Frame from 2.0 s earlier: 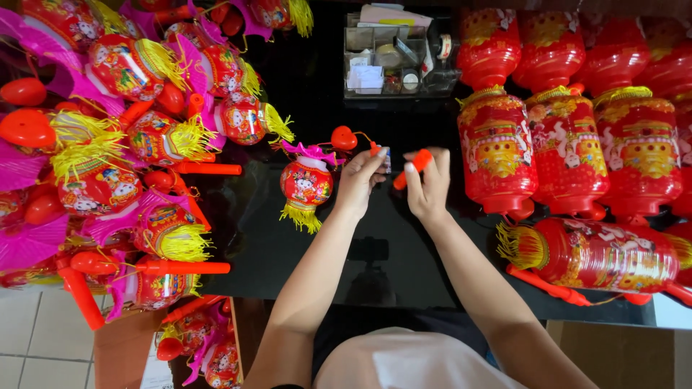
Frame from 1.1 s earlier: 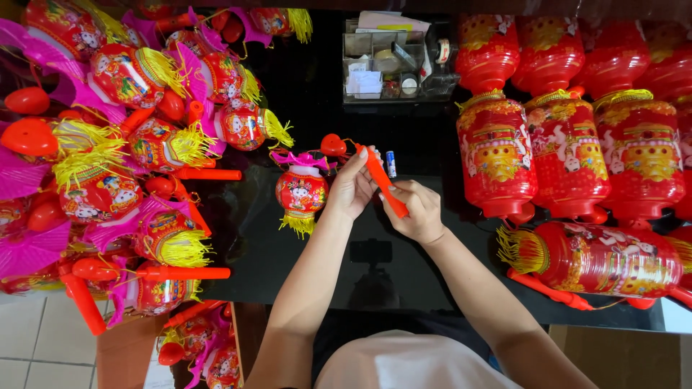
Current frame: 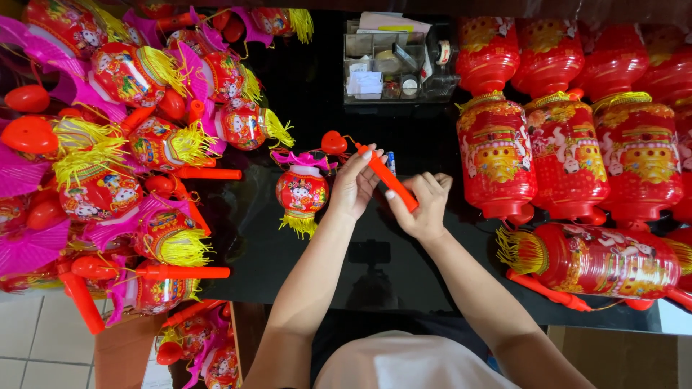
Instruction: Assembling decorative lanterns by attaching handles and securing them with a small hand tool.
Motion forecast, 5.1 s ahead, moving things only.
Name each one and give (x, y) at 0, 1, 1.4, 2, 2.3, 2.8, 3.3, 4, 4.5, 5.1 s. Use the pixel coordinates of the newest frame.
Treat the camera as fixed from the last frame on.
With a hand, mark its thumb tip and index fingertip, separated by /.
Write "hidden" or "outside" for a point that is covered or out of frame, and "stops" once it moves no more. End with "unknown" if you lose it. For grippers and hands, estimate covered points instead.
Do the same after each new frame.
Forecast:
red plastic lantern handle stick: (390, 182) (390, 179) (390, 179) (390, 181) (391, 181) (392, 178) (390, 176) (391, 177) (392, 175) (389, 168)
left hand: (371, 154)/(374, 145) (370, 154)/(373, 146) (370, 154)/(372, 146) (371, 156)/(374, 148) (372, 155)/(373, 146) (372, 156)/(374, 147) (375, 156)/(376, 147) (379, 159)/(378, 149) (382, 165)/(382, 149) (332, 187)/(288, 157)
right hand: (388, 190)/(402, 194) (393, 188)/(403, 190) (392, 188)/(401, 183) (389, 188)/(399, 189) (386, 189)/(399, 176) (391, 183)/(405, 184) (390, 181)/(404, 185) (385, 185)/(399, 178) (394, 184)/(395, 180) (400, 181)/(392, 182)

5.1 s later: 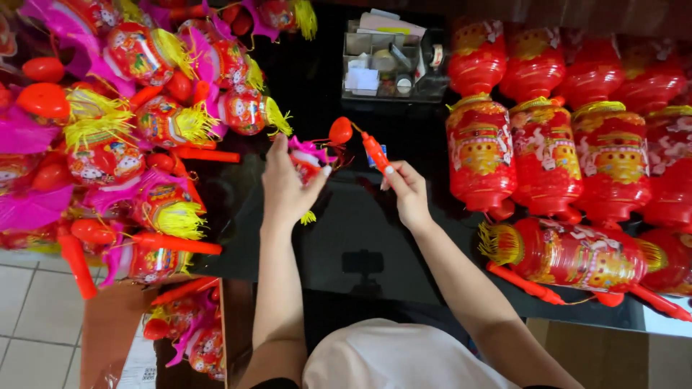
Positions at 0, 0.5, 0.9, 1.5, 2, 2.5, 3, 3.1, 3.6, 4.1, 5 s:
small round red lantern with pink top and yellow tassel: (306, 168) (331, 195) (350, 211) (348, 240) (240, 312) (193, 344) (197, 309) stops
red plastic lantern handle stick: (378, 157) (388, 176) (381, 199) (379, 236) (261, 275) (201, 316) (173, 290) stops
small round red lantern with pink top, yellow tassel and handle: (244, 111) (244, 111) (244, 111) (244, 111) (244, 111) (244, 111) (244, 111) (244, 111) (242, 112) (263, 121) (313, 197)
small round red lantern with pink top, yellow tassel and handle: (228, 63) (228, 63) (228, 63) (228, 63) (228, 63) (228, 63) (228, 63) (228, 63) (228, 63) (242, 78) (280, 88)
left hand: (323, 168)/(284, 136) (325, 197)/(327, 186) (347, 237)/(342, 200) (335, 267)/(326, 249) (187, 351)/(195, 305) (150, 364)/(208, 361) (197, 287)/(191, 288) (225, 246)/(210, 238) (236, 98)/(234, 140) (238, 114)/(251, 115) (287, 221)/(318, 156)
right hand: (388, 170)/(381, 171) (391, 180)/(385, 180) (380, 208)/(378, 202) (366, 237)/(365, 219) (265, 299)/(254, 287) (207, 342)/(208, 319) (246, 273)/(235, 265) (269, 236)/(262, 226) (305, 190)/(302, 182) (311, 182)/(307, 177) (373, 148)/(367, 144)

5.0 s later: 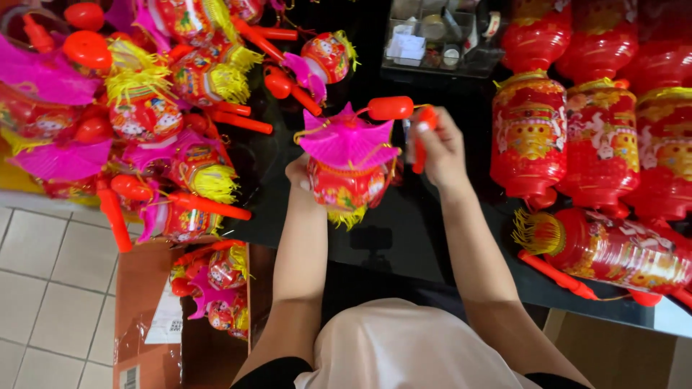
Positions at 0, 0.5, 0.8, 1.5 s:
small round red lantern with pink top, yellow tassel and handle: (348, 173) (360, 160) (370, 160) (368, 173)
left hand: (329, 197)/(366, 131) (313, 184)/(349, 144) (295, 193)/(335, 157) (341, 156)/(386, 135)
right hand: (419, 126)/(412, 121) (467, 131)/(448, 106) (446, 136)/(420, 112) (438, 170)/(424, 151)

